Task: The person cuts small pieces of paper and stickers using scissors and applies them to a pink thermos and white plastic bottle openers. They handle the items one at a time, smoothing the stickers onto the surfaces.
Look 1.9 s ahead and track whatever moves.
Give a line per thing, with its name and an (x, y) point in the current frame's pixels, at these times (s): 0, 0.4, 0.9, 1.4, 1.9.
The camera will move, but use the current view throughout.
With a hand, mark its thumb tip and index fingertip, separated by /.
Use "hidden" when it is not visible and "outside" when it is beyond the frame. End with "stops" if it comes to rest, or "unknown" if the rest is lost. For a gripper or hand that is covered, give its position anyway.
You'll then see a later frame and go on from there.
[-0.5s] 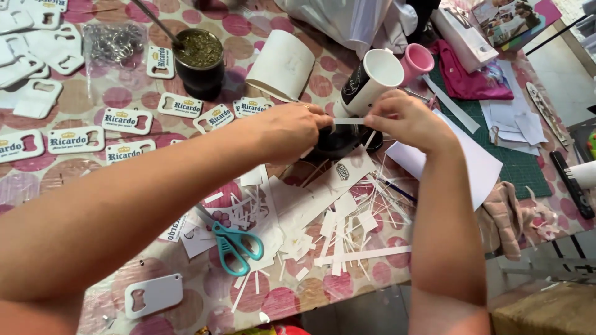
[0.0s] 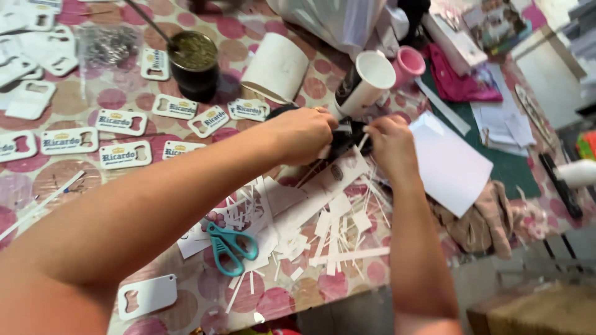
white plastic bottle opener: (324, 151) (276, 160) (267, 174) (272, 183) (269, 193)
small strip of tape: (361, 128) (306, 169) (288, 168) (289, 176) hidden
left hand: (325, 137)/(317, 143) (283, 161)/(280, 161) (271, 179)/(273, 173) (274, 187)/(278, 183) (276, 191)/(265, 199)
right hand: (367, 129)/(367, 125) (313, 178)/(328, 156) (289, 179)/(305, 177) (286, 180)/(303, 180) (284, 208)/(281, 208)

